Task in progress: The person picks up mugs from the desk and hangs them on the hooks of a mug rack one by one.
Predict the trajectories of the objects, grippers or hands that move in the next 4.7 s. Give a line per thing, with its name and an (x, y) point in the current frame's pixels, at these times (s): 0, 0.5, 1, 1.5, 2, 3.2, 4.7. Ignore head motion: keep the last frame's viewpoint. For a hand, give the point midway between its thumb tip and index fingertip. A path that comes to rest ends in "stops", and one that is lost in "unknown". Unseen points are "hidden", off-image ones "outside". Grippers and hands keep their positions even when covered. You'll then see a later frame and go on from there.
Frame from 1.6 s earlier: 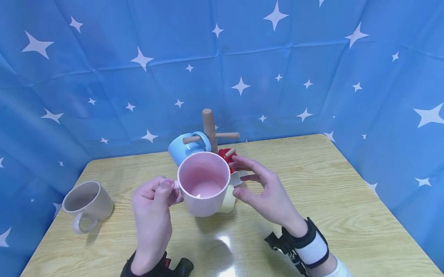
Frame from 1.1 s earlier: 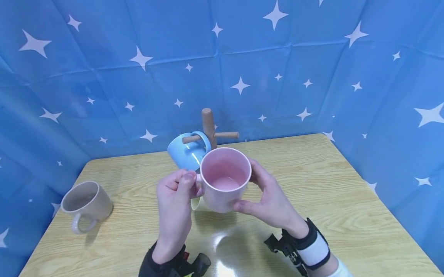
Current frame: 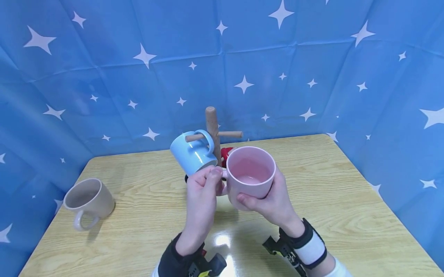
pink mug: (250, 177) (250, 177) (252, 175) (266, 168) (269, 164) (270, 161) (259, 151)
left hand: (224, 175) (224, 174) (225, 173) (209, 157) (192, 129) (214, 111) (214, 110)
right hand: (240, 174) (240, 174) (243, 171) (258, 163) (265, 156) (270, 151) (261, 140)

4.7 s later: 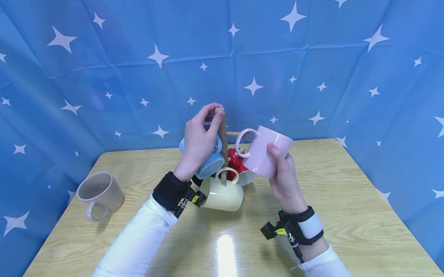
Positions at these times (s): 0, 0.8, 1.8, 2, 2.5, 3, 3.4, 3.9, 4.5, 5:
pink mug: (266, 152) (257, 153) (247, 153) (247, 153) (246, 152) (244, 151) (243, 150) (243, 150) (243, 150) (239, 150)
right hand: (268, 142) (260, 143) (252, 143) (253, 144) (252, 148) (249, 146) (250, 145) (250, 146) (261, 143) (262, 142)

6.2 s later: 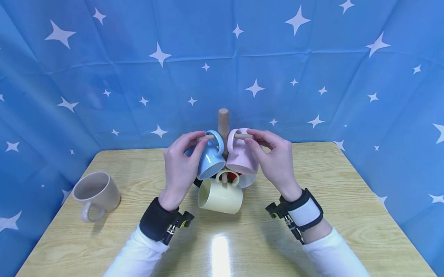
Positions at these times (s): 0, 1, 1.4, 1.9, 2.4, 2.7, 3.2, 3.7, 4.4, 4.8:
pink mug: (241, 152) (241, 152) (241, 152) (241, 152) (246, 150) (246, 149) (248, 147) (249, 143) (252, 137) (252, 137)
left hand: (206, 137) (206, 137) (206, 137) (209, 137) (213, 141) (215, 145) (222, 149) (232, 155) (200, 120) (207, 121)
right hand: (245, 137) (245, 136) (244, 136) (241, 136) (246, 134) (245, 134) (245, 131) (247, 129) (251, 131) (229, 154)

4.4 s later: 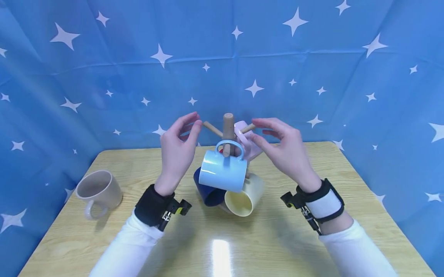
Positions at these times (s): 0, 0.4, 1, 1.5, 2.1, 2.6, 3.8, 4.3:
left hand: (200, 120) (207, 120) (213, 122) (213, 123) (211, 125) (207, 130) (209, 138) (212, 140)
right hand: (249, 130) (228, 153) (218, 155) (219, 154) (224, 156) (233, 153) (247, 144) (250, 142)

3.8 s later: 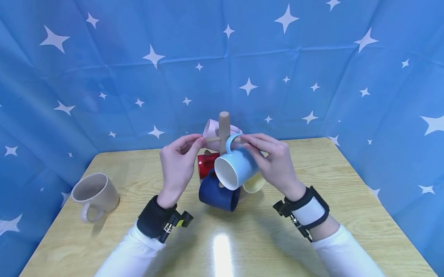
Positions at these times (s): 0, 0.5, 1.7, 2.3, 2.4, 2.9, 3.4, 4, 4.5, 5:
wooden mug rack: (224, 146) (226, 147) (228, 150) (233, 151) (235, 151) (239, 149) stops
left hand: (202, 138) (206, 140) (210, 144) (225, 151) (228, 151) (240, 153) (248, 154) (238, 153) (212, 152) (187, 158)
right hand: (240, 143) (244, 140) (247, 136) (253, 129) (254, 128) (257, 123) (259, 121) (261, 121) (274, 132) (280, 148)

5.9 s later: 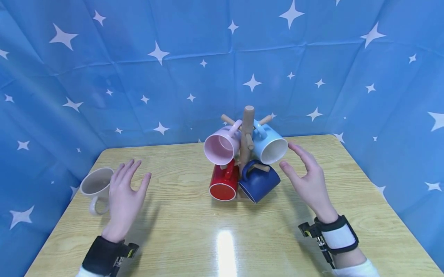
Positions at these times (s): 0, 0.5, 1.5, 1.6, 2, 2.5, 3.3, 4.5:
grey-beige mug: (98, 189) (98, 189) (103, 188) (105, 187) (115, 181) (124, 178) (133, 184) (167, 161)
left hand: (145, 168) (117, 177) (99, 193) (101, 193) (109, 193) (116, 191) (113, 186) (141, 163)
right hand: (284, 153) (286, 155) (291, 157) (290, 157) (290, 158) (291, 158) (292, 158) (281, 149)

